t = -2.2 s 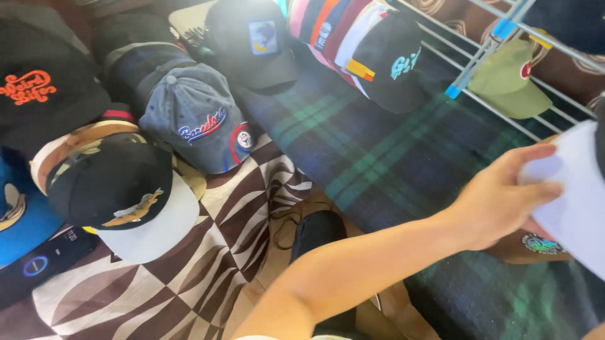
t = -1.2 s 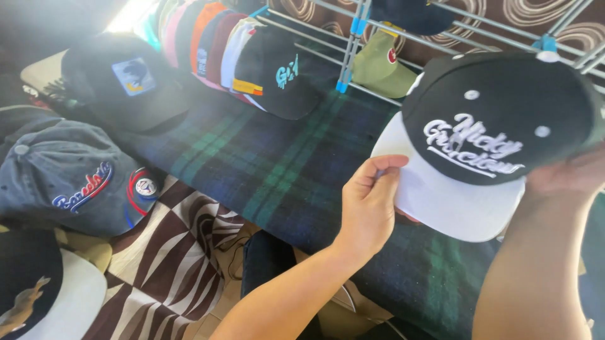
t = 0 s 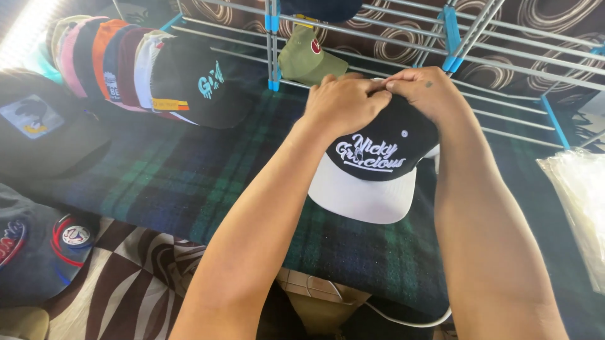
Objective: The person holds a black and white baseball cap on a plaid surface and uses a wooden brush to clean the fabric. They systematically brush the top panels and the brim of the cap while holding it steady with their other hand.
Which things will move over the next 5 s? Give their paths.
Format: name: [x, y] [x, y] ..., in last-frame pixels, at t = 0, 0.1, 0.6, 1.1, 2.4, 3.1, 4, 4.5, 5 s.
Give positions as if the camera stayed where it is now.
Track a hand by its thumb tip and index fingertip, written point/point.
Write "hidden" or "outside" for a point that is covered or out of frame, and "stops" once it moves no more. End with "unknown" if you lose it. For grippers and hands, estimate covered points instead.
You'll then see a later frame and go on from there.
left hand: [389, 91]/[382, 88] [388, 93]/[375, 89] [345, 78]/[339, 87] [342, 97]/[335, 100] [343, 66]/[354, 97] [343, 76]/[351, 90] [314, 163]/[311, 148] [342, 95]/[343, 85] [352, 86]/[350, 94]
right hand: [387, 88]/[385, 84] [388, 85]/[388, 83] [417, 104]/[417, 96] [412, 102]/[407, 102] [429, 90]/[399, 90] [430, 96]/[398, 114] [402, 184]/[416, 161] [431, 132]/[432, 112] [423, 106]/[405, 110]

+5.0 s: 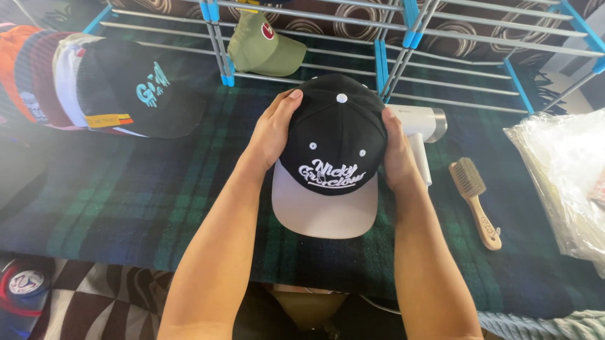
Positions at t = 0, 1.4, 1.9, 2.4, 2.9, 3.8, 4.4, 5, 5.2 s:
wooden brush: [475, 201] [450, 121] [348, 107] [345, 88] [344, 76] [378, 97] [400, 115] [392, 106] [375, 83]
left hand: [300, 86]/[303, 90] [288, 190]/[267, 161] [286, 190]/[276, 169] [285, 192]/[279, 172] [286, 190]/[280, 170] [278, 175]/[270, 150] [303, 171]/[293, 140] [316, 160]/[303, 125] [315, 159]/[303, 127]
right hand: [380, 100]/[365, 101] [453, 148]/[473, 135] [383, 119]/[378, 117] [382, 97]/[369, 80] [381, 80]/[368, 66] [419, 118]/[410, 99] [420, 143]/[418, 123] [423, 139]/[417, 127] [404, 104]/[397, 95]

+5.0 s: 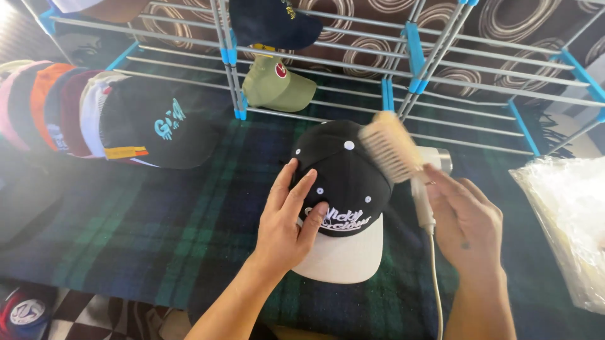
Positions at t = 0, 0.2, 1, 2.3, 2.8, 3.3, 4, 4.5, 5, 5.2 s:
wooden brush: [399, 156] [384, 131] [414, 127] [410, 127] [429, 133] [427, 225] [349, 166] [289, 232] [325, 184] [315, 134]
left hand: [325, 205]/[314, 172] [324, 205]/[314, 174] [320, 207]/[316, 174] [320, 206]/[314, 174] [317, 206]/[312, 175] [312, 215]/[305, 181] [288, 250]/[280, 224] [283, 254]/[283, 228] stops
right hand: [430, 188]/[424, 176] [411, 152]/[404, 142] [432, 156]/[428, 143] [428, 154]/[424, 143] [449, 172]/[443, 155] [441, 264]/[438, 244] [381, 207]/[364, 185] [329, 250]/[307, 226] [377, 207]/[366, 196] [343, 130]/[338, 127]

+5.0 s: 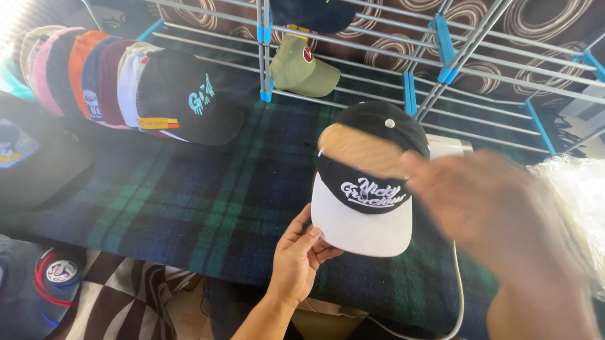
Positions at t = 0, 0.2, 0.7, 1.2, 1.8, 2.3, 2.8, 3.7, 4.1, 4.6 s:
wooden brush: [373, 155] [359, 110] [384, 102] [377, 92] [404, 162] [433, 234] [389, 219] [345, 176] [389, 122] [308, 172]
right hand: [426, 177]/[414, 167] [389, 106]/[380, 105] [416, 98]/[412, 95] [400, 94]/[397, 99] [425, 126]/[418, 133] [471, 240]/[447, 220] [428, 236]/[416, 218] [375, 226]/[355, 193] [423, 171]/[412, 153] [347, 207]/[341, 188]

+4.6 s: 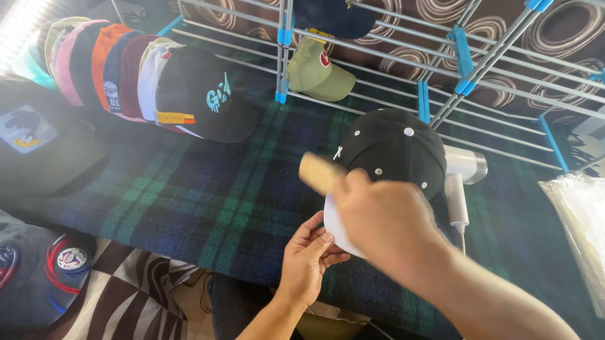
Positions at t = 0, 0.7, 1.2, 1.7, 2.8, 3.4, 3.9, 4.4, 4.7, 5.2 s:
wooden brush: [324, 176] [386, 108] [302, 129] [396, 117] [389, 127] [366, 98] [318, 165] [394, 99] [372, 98] [336, 129]
left hand: [328, 234]/[324, 214] [327, 231]/[324, 213] [315, 163]/[285, 132] [358, 134]/[386, 103] [339, 158]/[369, 122] [330, 126]/[354, 96] [299, 174]/[310, 149] [354, 102]/[392, 90] [342, 99]/[369, 94] [317, 126]/[338, 129]
right hand: [362, 213]/[357, 194] [424, 111]/[406, 111] [328, 180]/[324, 173] [402, 209]/[402, 197] [438, 210]/[434, 203] [437, 210]/[433, 205] [434, 212]/[431, 206] [443, 214]/[439, 208] [445, 212]/[440, 209] [458, 205]/[454, 198]

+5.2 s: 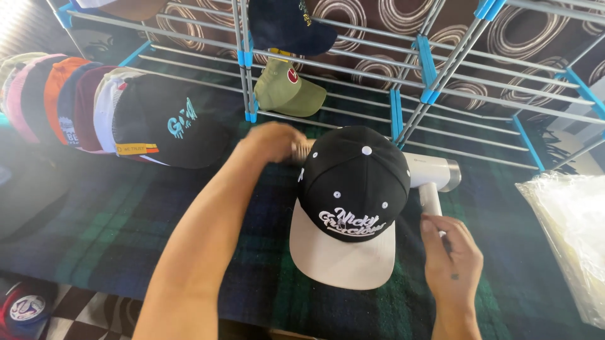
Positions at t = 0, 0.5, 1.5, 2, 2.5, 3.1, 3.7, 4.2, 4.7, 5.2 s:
wooden brush: [301, 149] [464, 103] [383, 124] [404, 151] [421, 168] [409, 238] [427, 228] [425, 191] [433, 152] [424, 174]
left hand: [280, 148]/[304, 149] [414, 183]/[425, 136] [329, 288]/[338, 266] [334, 289]/[338, 266] [334, 288]/[338, 269] stops
right hand: [423, 224]/[420, 216] [448, 164]/[449, 133] [411, 149]/[391, 147] [429, 183]/[423, 155] [433, 199]/[435, 173] [417, 256]/[417, 239] [430, 248]/[427, 232] [440, 231]/[444, 204] [447, 169]/[437, 165] [447, 202]/[431, 189]

